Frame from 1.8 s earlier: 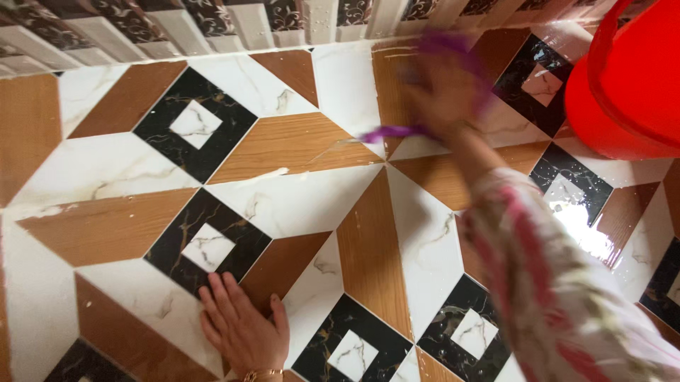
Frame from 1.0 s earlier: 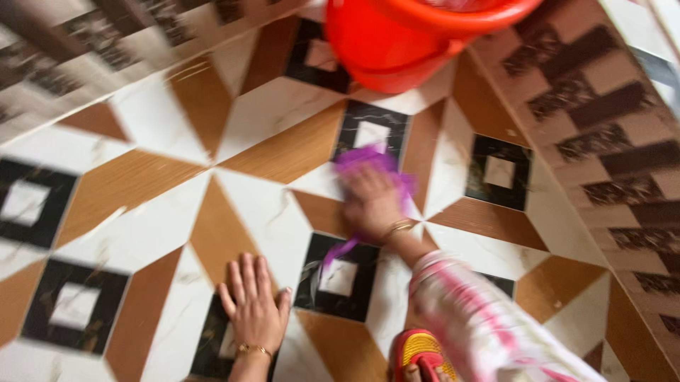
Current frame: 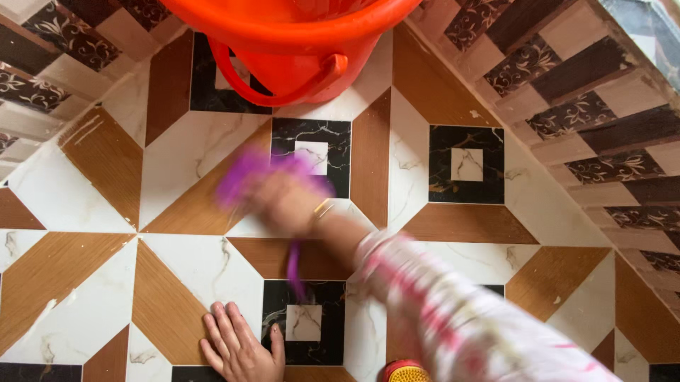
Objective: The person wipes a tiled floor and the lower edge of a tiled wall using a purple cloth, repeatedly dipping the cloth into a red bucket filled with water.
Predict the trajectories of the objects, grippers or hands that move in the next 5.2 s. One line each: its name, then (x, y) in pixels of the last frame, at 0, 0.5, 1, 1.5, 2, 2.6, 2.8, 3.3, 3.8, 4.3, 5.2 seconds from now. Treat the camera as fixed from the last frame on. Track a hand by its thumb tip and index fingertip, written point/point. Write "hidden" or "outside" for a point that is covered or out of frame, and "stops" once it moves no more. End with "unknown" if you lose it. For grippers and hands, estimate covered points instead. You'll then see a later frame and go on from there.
purple cloth: (271, 178) (379, 143) (297, 139) (297, 214) (296, 200) (114, 308) (149, 170) outside (45, 275) outside outside
left hand: (276, 326)/(228, 306) (271, 326)/(224, 306) (269, 328)/(222, 305) (262, 322)/(216, 300) outside outside outside outside outside outside outside
right hand: (280, 222)/(248, 202) (337, 151)/(350, 122) (269, 178)/(263, 141) (280, 258)/(266, 223) (263, 239)/(257, 200) (136, 335)/(104, 335) (121, 184)/(117, 155) outside (40, 294)/(5, 268) outside outside

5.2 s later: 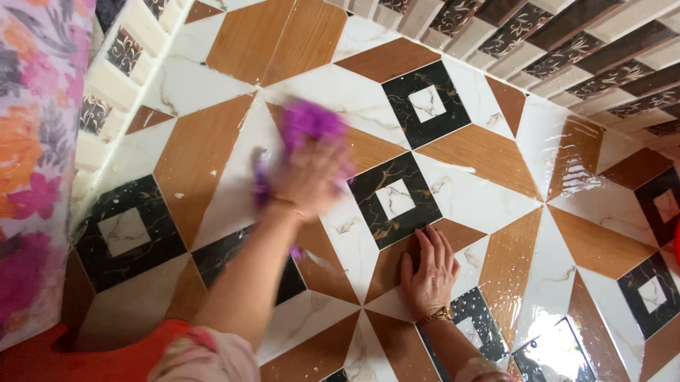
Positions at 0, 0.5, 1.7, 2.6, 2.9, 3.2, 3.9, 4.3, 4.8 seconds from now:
purple cloth: (310, 140) (125, 306) (348, 283) (264, 132) (294, 139) (257, 108) (305, 130) (180, 109) (343, 143)
left hand: (340, 191)/(340, 154) (178, 239)/(127, 253) (370, 341)/(377, 303) (302, 163)/(272, 127) (331, 169)/(315, 135) (302, 142)/(280, 113) (344, 160)/(329, 120) (239, 132)/(206, 104) (349, 165)/(350, 137)
right hand: (408, 255)/(419, 229) (398, 254)/(414, 226) (384, 263)/(393, 233) (369, 209)/(379, 175) (371, 209)/(380, 176) (373, 209)/(381, 176) (374, 208)/(382, 176) (376, 206)/(384, 174) (381, 205)/(382, 174)

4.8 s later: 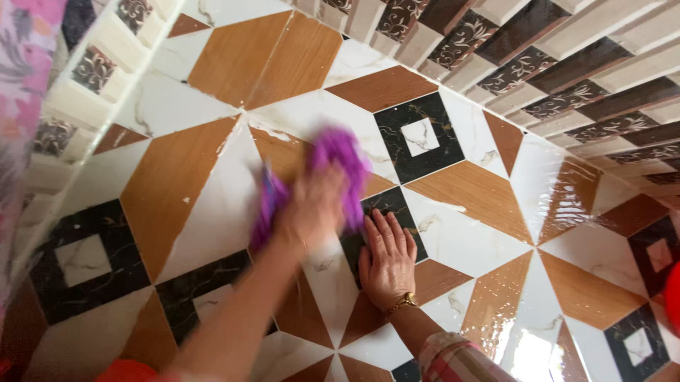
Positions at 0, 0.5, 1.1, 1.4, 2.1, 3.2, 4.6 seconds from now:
purple cloth: (331, 178) (255, 122) (261, 112) (287, 135) (278, 124) (240, 112) (378, 279)
left hand: (336, 202)/(339, 173) (293, 157)/(276, 128) (286, 156)/(275, 121) (302, 169)/(288, 132) (304, 161)/(291, 130) (291, 159)/(274, 130) (383, 276)/(384, 244)
right hand: (366, 249)/(369, 217) (365, 251)/(369, 218) (366, 252)/(370, 219) (366, 252)/(370, 218) (367, 248)/(371, 216) (365, 250)/(370, 217) (409, 234)/(420, 216)

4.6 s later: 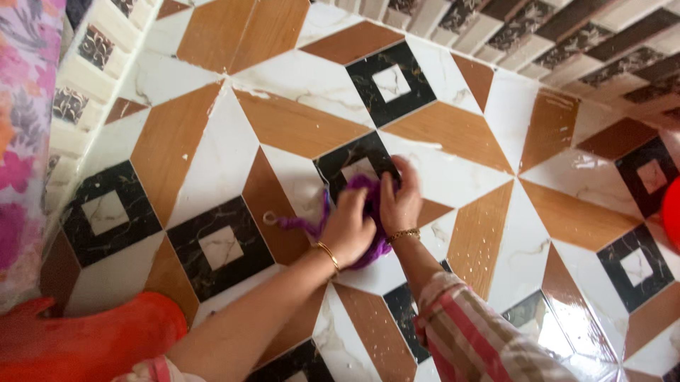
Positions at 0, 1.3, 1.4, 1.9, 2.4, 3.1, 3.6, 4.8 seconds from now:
purple cloth: (361, 221) (373, 251) (376, 251) (376, 250) (383, 255) (518, 215) (395, 268) (620, 328)
left hand: (365, 217)/(363, 188) (350, 268)/(347, 234) (352, 268)/(348, 233) (351, 268)/(347, 235) (344, 263)/(345, 232) (354, 247)/(332, 212) (339, 253)/(334, 216) (442, 317)/(437, 275)
right hand: (386, 177)/(395, 160) (359, 284)/(371, 244) (360, 282)/(371, 243) (361, 282)/(369, 243) (360, 278)/(377, 241) (495, 206)/(515, 191) (379, 284)/(373, 255) (572, 314)/(601, 295)

